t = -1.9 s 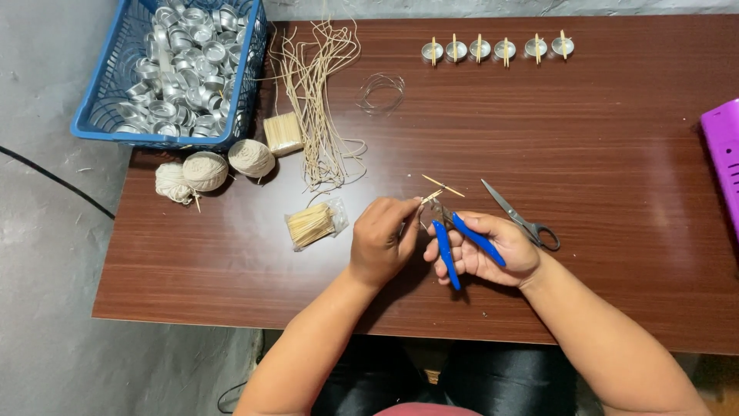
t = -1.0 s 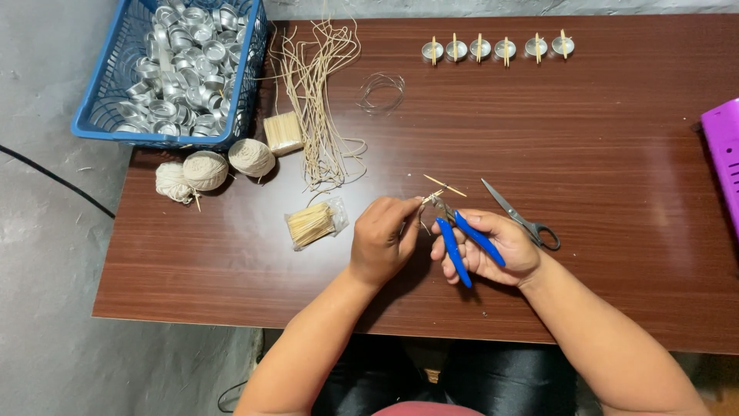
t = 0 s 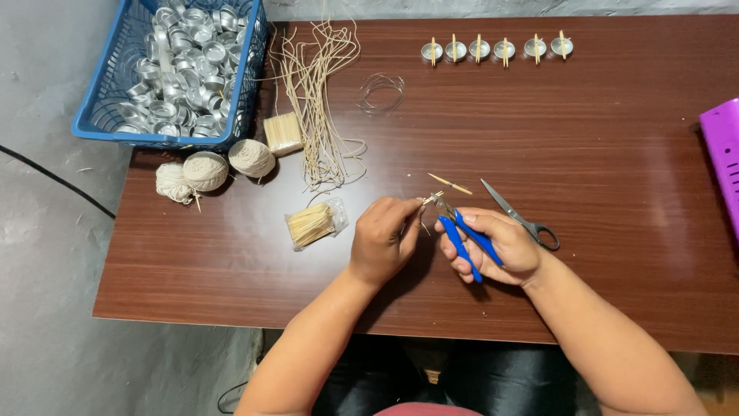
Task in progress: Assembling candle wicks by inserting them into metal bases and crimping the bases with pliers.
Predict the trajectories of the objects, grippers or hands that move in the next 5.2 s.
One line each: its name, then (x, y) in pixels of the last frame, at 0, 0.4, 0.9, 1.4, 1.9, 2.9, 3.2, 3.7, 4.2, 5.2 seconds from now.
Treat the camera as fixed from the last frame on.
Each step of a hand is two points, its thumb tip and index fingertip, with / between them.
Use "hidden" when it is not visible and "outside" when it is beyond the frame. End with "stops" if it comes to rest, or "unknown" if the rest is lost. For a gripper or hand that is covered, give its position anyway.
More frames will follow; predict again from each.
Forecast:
blue-handled cutting pliers: (464, 233) (461, 215) (451, 229) stops
toothpick pair clamping a wick: (430, 199) (422, 196) (427, 204) (442, 221) (442, 224) (440, 225) (441, 226) (438, 217) (439, 213) (438, 208)
single wooden toothpick: (450, 184) (492, 214) (553, 259) stops
left hand: (421, 208)/(424, 206) (415, 203)/(419, 201) (425, 214)/(425, 209) (435, 224)/(440, 220) (435, 226)/(439, 225) (435, 227)/(436, 227) (435, 230)/(438, 229) (433, 221)/(438, 219) (422, 217)/(431, 213) (423, 212)/(428, 207)
right hand: (466, 218)/(443, 225) (470, 223)/(454, 203) (448, 242)/(448, 210) (449, 226)/(445, 213) (452, 231)/(449, 231) (446, 227)/(444, 225) (449, 227)/(446, 222) (449, 215)/(448, 212) (452, 210)/(451, 214) (453, 206)/(450, 202)

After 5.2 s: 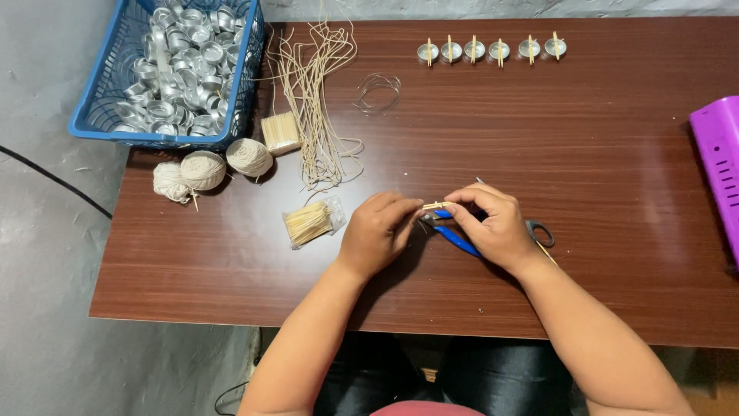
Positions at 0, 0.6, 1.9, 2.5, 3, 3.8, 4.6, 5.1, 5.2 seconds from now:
toothpick pair clamping a wick: (434, 206) (401, 206) (377, 227) (379, 226) (381, 229) (438, 197) (575, 84) (593, 75) (594, 76)
aluminium tealight cup: hidden (379, 229) (379, 229) (378, 229) (380, 232) (436, 199) (572, 82) (590, 72) (591, 73)
left hand: (420, 209)/(424, 205) (385, 211)/(387, 212) (368, 242)/(364, 233) (386, 243)/(369, 219) (388, 245)/(371, 222) (446, 214)/(424, 189) (428, 203)/(418, 184) stops
right hand: (448, 204)/(445, 199) (449, 203)/(446, 196) (441, 211)/(439, 205) (440, 211)/(438, 207) (434, 219)/(432, 214) (448, 196)/(442, 189) (578, 82)/(574, 82) (609, 67)/(597, 64) (615, 68)/(601, 64)

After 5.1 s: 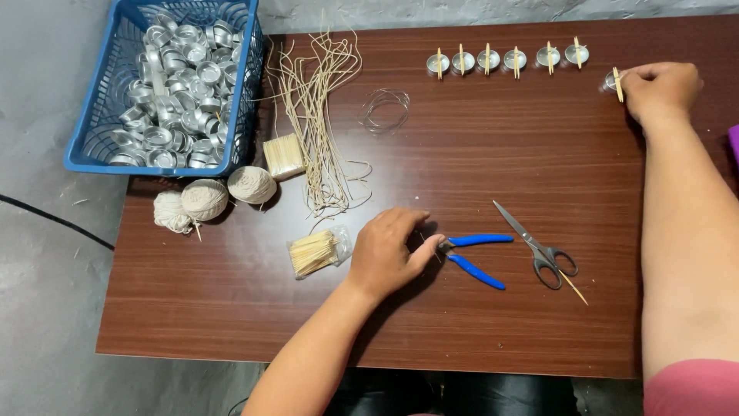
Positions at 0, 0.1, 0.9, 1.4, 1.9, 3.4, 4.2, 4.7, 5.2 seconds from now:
toothpick pair clamping a wick: (618, 84) (618, 85) (613, 66) (605, 52) (606, 49) (608, 53) stops
aluminium tealight cup: (614, 82) (615, 82) (616, 69) (605, 51) (605, 51) (607, 52) stops
right hand: (636, 76)/(622, 73) (642, 77)/(626, 73) (607, 70)/(623, 68) (604, 63)/(626, 49) (608, 65)/(615, 61) (596, 66)/(634, 36) (597, 65)/(630, 39) stops

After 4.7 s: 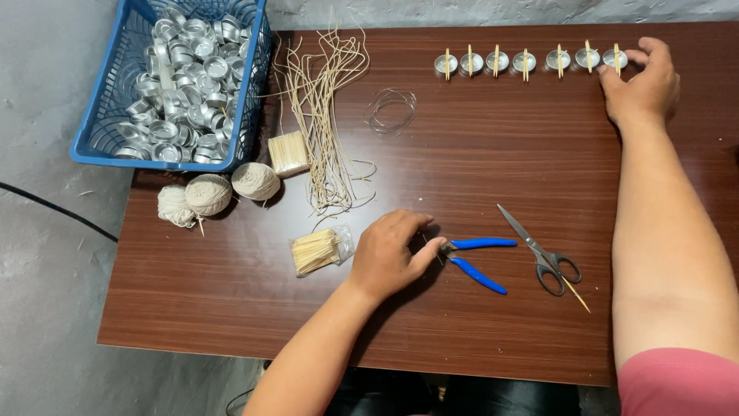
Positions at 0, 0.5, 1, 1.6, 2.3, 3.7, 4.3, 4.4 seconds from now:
blue-handled cutting pliers: (476, 257) (476, 257) (476, 257) (459, 255) (466, 245) (466, 246) (505, 217) (501, 218)
aluminium tealight cup: hidden hidden hidden hidden hidden (212, 56) (423, 255) (416, 261)
left hand: (442, 240)/(432, 223) (441, 240)/(430, 222) (440, 238)/(430, 220) (420, 257)/(428, 228) (422, 235)/(420, 232) (215, 57)/(212, 56) (423, 252)/(430, 243) (414, 256)/(419, 250)
right hand: (605, 67)/(640, 41) (608, 65)/(641, 43) (628, 70)/(665, 36) (470, 277)/(470, 235) (468, 268)/(474, 227) (466, 268)/(472, 231) (501, 233)/(516, 205) (499, 236)/(513, 207)

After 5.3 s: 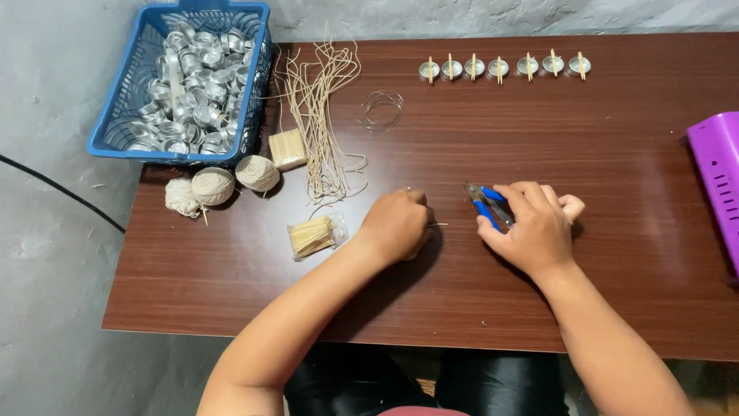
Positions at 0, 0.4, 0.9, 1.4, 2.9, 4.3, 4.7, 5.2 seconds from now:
blue-handled cutting pliers: (486, 201) (551, 174) (460, 225) (452, 226) stops
single wooden toothpick: hidden (549, 271) (549, 271) (549, 271) (449, 193) (454, 190) stops
short piece of wick string: (436, 224) (436, 223) (413, 180) (418, 203) (411, 203) (386, 205) (395, 222) (392, 227)
open plastic bag of toothpicks: (316, 236) (316, 236) (316, 236) (316, 236) (316, 236) (406, 218) (417, 221) (415, 225)
left hand: (424, 231)/(424, 224) (414, 223)/(418, 223) (404, 192)/(406, 185) (398, 204)/(411, 199) (405, 208)/(412, 206) (403, 234)/(386, 207) (418, 227)/(401, 225) (415, 231)/(395, 229)
right hand: (485, 214)/(497, 191) (539, 191)/(553, 165) (457, 238)/(463, 210) (551, 199)/(552, 186) (466, 192)/(460, 190) (434, 229)/(429, 226) (440, 220)/(435, 216) (438, 222)/(438, 218)

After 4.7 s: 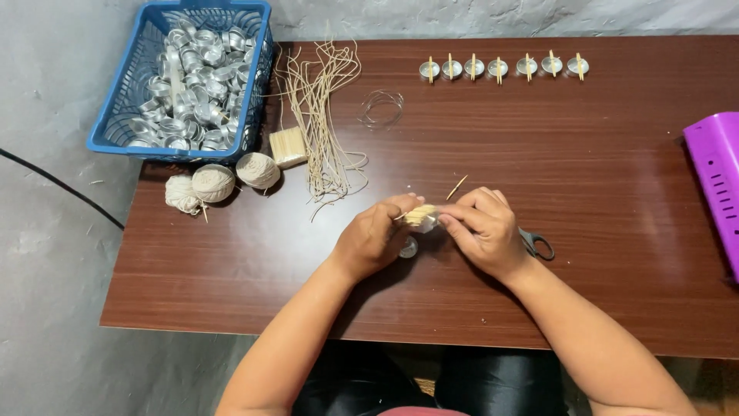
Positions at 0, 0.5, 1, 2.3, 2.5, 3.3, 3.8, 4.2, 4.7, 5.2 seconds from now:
short piece of wick string: (400, 216) (395, 222) (398, 223) (386, 209) (386, 210) (383, 207) hidden hidden hidden (441, 195)
open plastic bag of toothpicks: (419, 217) (417, 221) (418, 228) (417, 221) (416, 221) (415, 219) (386, 199) (277, 225) (264, 231) (266, 238)
pair of bare toothpicks: hidden hidden hidden (438, 214) (435, 216) (439, 214) (468, 190) (459, 194) (461, 193) (472, 195)
left hand: (420, 223)/(403, 221) (417, 227)/(398, 225) (427, 237)/(400, 227) (417, 233)/(387, 218) (416, 234)/(387, 219) (414, 232)/(385, 217) (386, 214)/(357, 205) (286, 236)/(256, 224) (275, 232)/(236, 224) (435, 200)/(440, 200)
right hand: (442, 216)/(437, 213) (440, 219)/(440, 214) (441, 224)/(441, 224) (448, 216)/(447, 206) (447, 217)/(445, 216) (457, 214)/(459, 214) (492, 187)/(488, 194) (481, 190)/(481, 194) (484, 187)/(482, 192) (493, 187)/(496, 186)

